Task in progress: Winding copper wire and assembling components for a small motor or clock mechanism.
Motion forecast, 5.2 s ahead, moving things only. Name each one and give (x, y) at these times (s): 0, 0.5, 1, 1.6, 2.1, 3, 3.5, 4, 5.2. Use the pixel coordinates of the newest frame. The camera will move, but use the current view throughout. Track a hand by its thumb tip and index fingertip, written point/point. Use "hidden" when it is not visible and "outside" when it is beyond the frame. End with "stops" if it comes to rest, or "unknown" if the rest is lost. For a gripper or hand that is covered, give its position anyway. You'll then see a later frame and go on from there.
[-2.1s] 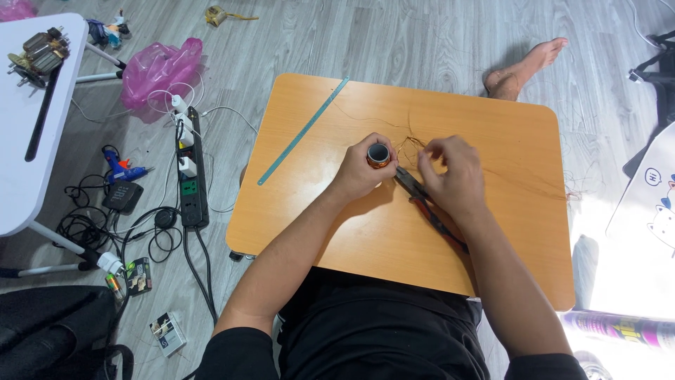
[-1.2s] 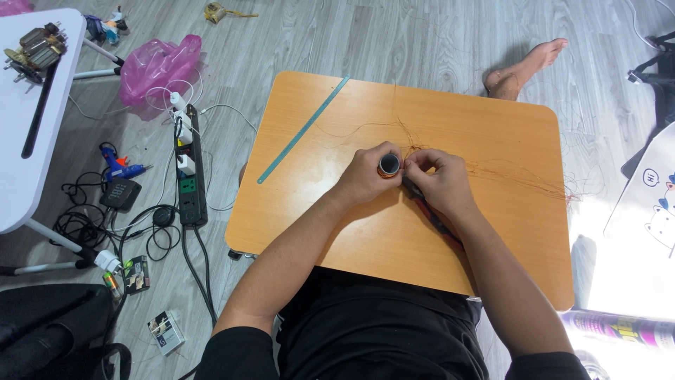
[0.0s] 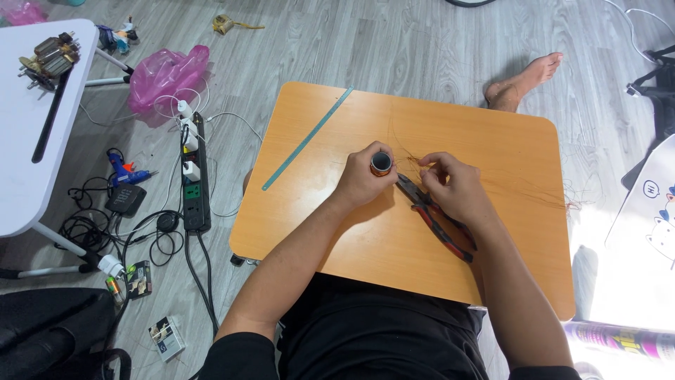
tube wound with copper wire: (381, 164) (380, 165) (378, 162) (366, 153) (380, 163) (380, 168) (383, 170) (385, 168) (359, 151)
bundle of thin copper wire strands: (485, 177) (492, 174) (485, 182) (463, 170) (479, 173) (484, 183) (485, 196) (484, 196) (470, 173)
left hand: (394, 170)/(391, 163) (395, 170)/(392, 164) (396, 165)/(385, 159) (375, 157)/(372, 149) (389, 168)/(388, 160) (393, 174)/(391, 166) (395, 180)/(394, 172) (403, 178)/(398, 168) (378, 155)/(373, 149)
right hand: (425, 174)/(424, 167) (427, 160)/(434, 162) (417, 166)/(416, 168) (467, 154)/(466, 150) (558, 142)/(563, 146) (417, 164)/(412, 161) (414, 170)/(412, 166) (416, 173)/(420, 168) (433, 161)/(431, 157)

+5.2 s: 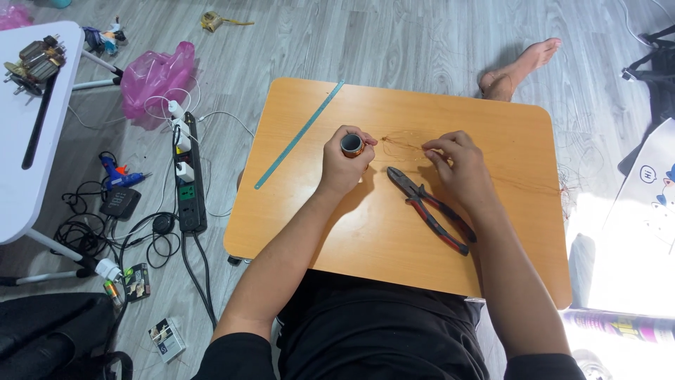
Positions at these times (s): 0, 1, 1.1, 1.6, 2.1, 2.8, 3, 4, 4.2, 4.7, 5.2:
tube wound with copper wire: (352, 146) (354, 147) (357, 148) (330, 137) (309, 135) (315, 134) (317, 134) (318, 133) (327, 135) (336, 136) (341, 139)
bundle of thin copper wire strands: (464, 165) (441, 151) (445, 145) (451, 150) (446, 130) (466, 189) (472, 192) (469, 140) (478, 144) (486, 146) (496, 149)
left hand: (371, 149)/(365, 144) (371, 150)/(367, 145) (372, 152)/(369, 146) (347, 136)/(341, 130) (326, 134)/(319, 129) (333, 133)/(327, 127) (337, 133)/(329, 128) (336, 133)/(329, 127) (344, 136)/(339, 130) (360, 133)/(345, 128) (356, 126)/(342, 123)
right hand: (428, 153)/(425, 149) (446, 149)/(440, 150) (456, 142)/(446, 136) (486, 140)/(487, 151) (577, 126)/(577, 125) (525, 126)/(530, 115) (527, 129)/(549, 119) (598, 158)/(613, 154) (622, 174)/(622, 171) (606, 164)/(621, 161) (616, 169)/(615, 164)

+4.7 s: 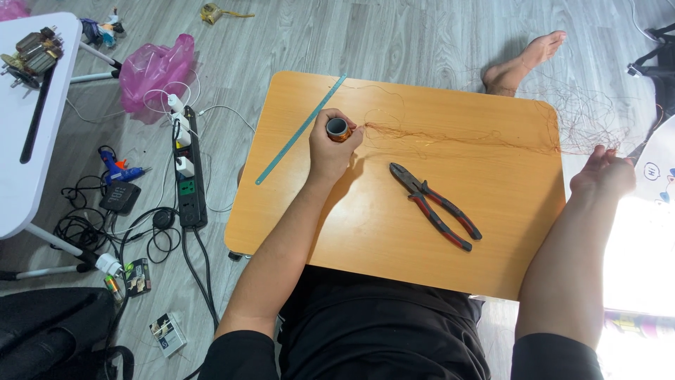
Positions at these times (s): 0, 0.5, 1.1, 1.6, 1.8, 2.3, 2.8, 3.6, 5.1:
tube wound with copper wire: (339, 131) (344, 134) (333, 131) (361, 145) (363, 144) (356, 138) (313, 119) (261, 110) (358, 134)
bundle of thin copper wire strands: (490, 141) (500, 145) (479, 165) (487, 177) (483, 184) (483, 186) (497, 186) (526, 169) (517, 169)
left hand: (363, 128)/(348, 123) (360, 120)/(345, 117) (351, 118)/(340, 120) (381, 139)/(370, 137) (386, 142)/(377, 138) (376, 131)/(370, 128) (326, 107)/(320, 106) (270, 92)/(261, 93) (368, 146)/(355, 105)
right hand: (611, 161)/(626, 158) (622, 165)/(620, 160) (608, 159)/(620, 170) (384, 163)/(386, 146) (391, 160)/(388, 159) (395, 163)/(399, 164) (413, 159)/(416, 164) (491, 161)/(472, 159) (465, 131)/(455, 141)

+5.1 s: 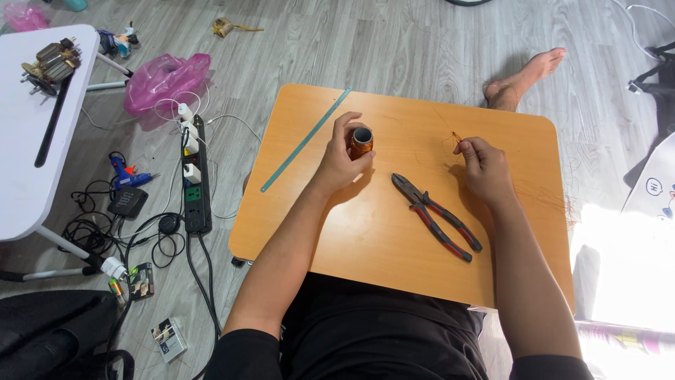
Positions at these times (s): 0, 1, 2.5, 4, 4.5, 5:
tube wound with copper wire: (361, 144) (350, 132) stops
bundle of thin copper wire strands: (517, 180) (517, 187) (528, 184) (531, 175) (511, 181) (502, 181)
teal hacksaw blade: (306, 139) (306, 139) (306, 139) (348, 126) (453, 123) (437, 126)
left hand: (371, 156)/(359, 116) (356, 147)/(340, 106) (432, 176)/(407, 201) (334, 141)/(342, 133) (417, 157)/(424, 151) (406, 152)/(413, 153)
right hand: (465, 143)/(456, 152) (465, 145)/(457, 153) (466, 146)/(470, 163) (487, 137)/(475, 149) (454, 146)/(448, 156) (437, 155)/(436, 167)

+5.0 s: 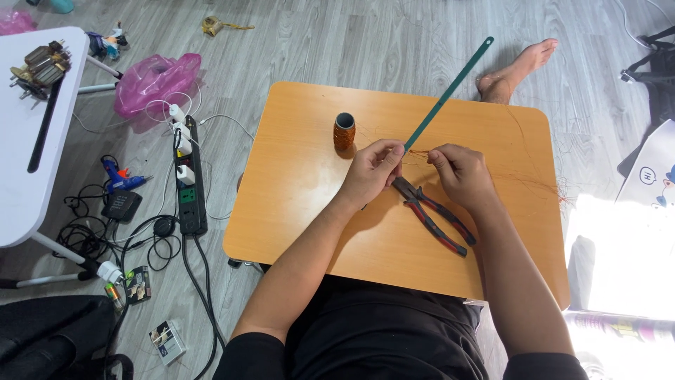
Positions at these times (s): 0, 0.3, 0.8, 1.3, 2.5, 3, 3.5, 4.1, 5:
teal hacksaw blade: (428, 120) (423, 123) (423, 123) (418, 123) (413, 106) (410, 100) (409, 99) (409, 110) (427, 114)
left hand: (399, 147)/(407, 148) (397, 145)/(404, 151) (397, 145)/(400, 156) (397, 144)/(394, 142) (403, 157)/(383, 113) (402, 156)/(394, 119) (401, 153)/(402, 134) (401, 153)/(397, 146) (391, 145)/(394, 144)
right hand: (431, 149)/(430, 161) (430, 151)/(429, 162) (427, 151)/(426, 163) (425, 150)/(419, 145) (441, 143)/(435, 141) stops

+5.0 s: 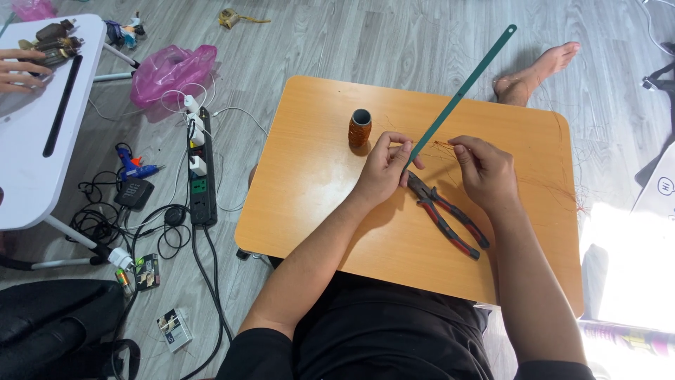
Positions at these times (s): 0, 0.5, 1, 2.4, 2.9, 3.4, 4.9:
bundle of thin copper wire strands: (517, 177) (516, 177) (512, 180) (508, 186) (514, 184) (536, 188) (507, 186)
teal hacksaw blade: (446, 113) (442, 108) (439, 108) (445, 122) (445, 114) (467, 121) (441, 135)
left hand: (407, 143)/(410, 142) (407, 144)/(405, 146) (409, 145)/(408, 147) (417, 152)/(414, 156) (412, 148)/(415, 141) (421, 158)/(431, 161) (413, 147)/(413, 172)
right hand: (458, 146)/(452, 143) (456, 145)/(451, 142) (450, 148)/(445, 146) (432, 165)/(435, 184) (448, 151)/(457, 181) (502, 131)/(505, 163) (433, 158)/(445, 179)

